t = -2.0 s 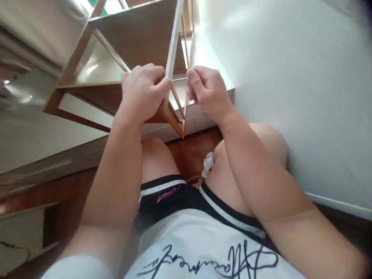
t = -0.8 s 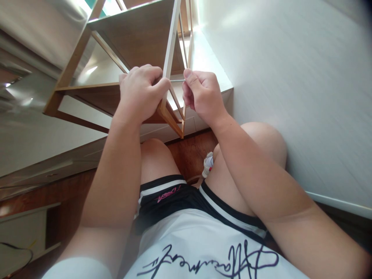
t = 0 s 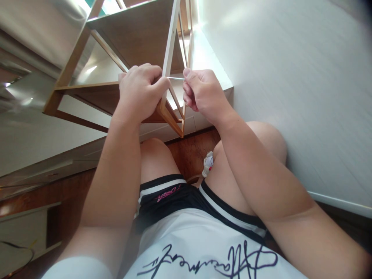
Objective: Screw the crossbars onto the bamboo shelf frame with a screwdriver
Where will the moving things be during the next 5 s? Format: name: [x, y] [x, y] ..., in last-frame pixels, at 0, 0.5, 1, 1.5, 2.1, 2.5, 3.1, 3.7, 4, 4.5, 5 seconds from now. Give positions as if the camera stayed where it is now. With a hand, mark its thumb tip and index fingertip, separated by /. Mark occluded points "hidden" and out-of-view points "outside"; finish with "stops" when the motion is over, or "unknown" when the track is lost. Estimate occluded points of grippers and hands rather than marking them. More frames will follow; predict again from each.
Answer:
right hand: [182, 57]/[190, 94] [180, 66]/[193, 95] [182, 67]/[190, 95] [181, 69]/[187, 93] [189, 53]/[189, 93] [182, 70]/[188, 93] [184, 69]/[182, 94] [188, 61]/[185, 97] [179, 65]/[185, 92] [182, 72]/[183, 91] [189, 60]/[188, 97]

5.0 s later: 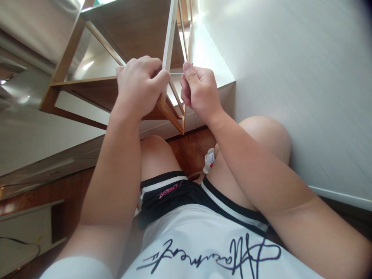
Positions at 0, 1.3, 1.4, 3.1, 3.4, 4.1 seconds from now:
right hand: [191, 50]/[189, 91] [181, 61]/[186, 87] [181, 60]/[185, 90] [179, 61]/[187, 88] [184, 61]/[185, 87] [187, 65]/[184, 89]

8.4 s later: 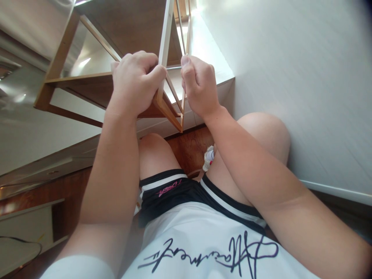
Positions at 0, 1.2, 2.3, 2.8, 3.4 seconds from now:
bamboo shelf frame: hidden [126, 36] [116, 43] [110, 50] [107, 61]
small metal hex key screwdriver: [177, 67] [174, 64] [174, 76] [169, 80] [171, 89]
right hand: [177, 56]/[187, 83] [178, 53]/[180, 75] [178, 63]/[182, 85] [175, 66]/[179, 89] [171, 71]/[177, 93]

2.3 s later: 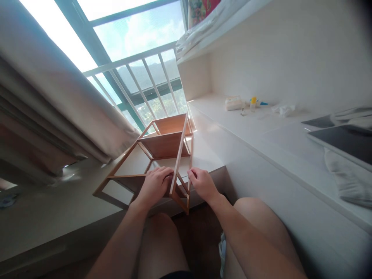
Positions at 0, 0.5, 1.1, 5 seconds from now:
bamboo shelf frame: [157, 157] [152, 159] [147, 164] [118, 164]
small metal hex key screwdriver: [186, 177] [183, 179] [184, 184] [242, 109]
left hand: [171, 176]/[175, 176] [161, 181]/[166, 182] [144, 189]/[148, 189] unknown
right hand: [189, 171]/[191, 181] [187, 173]/[189, 183] [185, 175]/[188, 186] [240, 112]/[245, 110]

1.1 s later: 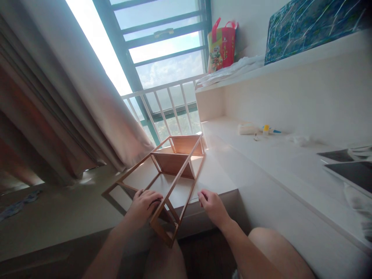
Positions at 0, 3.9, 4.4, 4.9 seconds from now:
bamboo shelf frame: [164, 177] [139, 174] stops
small metal hex key screwdriver: [198, 201] [256, 135] hidden hidden
right hand: [199, 192]/[201, 204] [254, 137]/[258, 136] [254, 138]/[257, 138] [257, 140]/[258, 140]

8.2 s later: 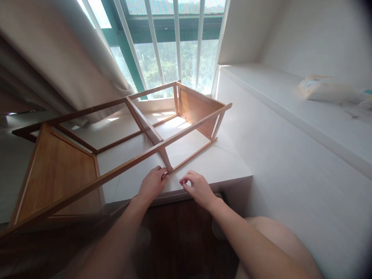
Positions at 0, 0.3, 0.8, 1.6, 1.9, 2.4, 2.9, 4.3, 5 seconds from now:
bamboo shelf frame: [125, 143] [127, 147] [128, 146] [128, 145] [131, 145] [139, 141] [144, 140] [141, 142] [140, 143]
small metal screw: [181, 182] [179, 183] [175, 179] [172, 175] stops
right hand: [183, 184]/[180, 185] [181, 184]/[177, 186] [178, 181]/[174, 182] [176, 178]/[172, 171] [177, 178]/[172, 171] [177, 178]/[176, 175] [177, 177]/[172, 169] [176, 178]/[173, 170] [175, 179]/[177, 178]

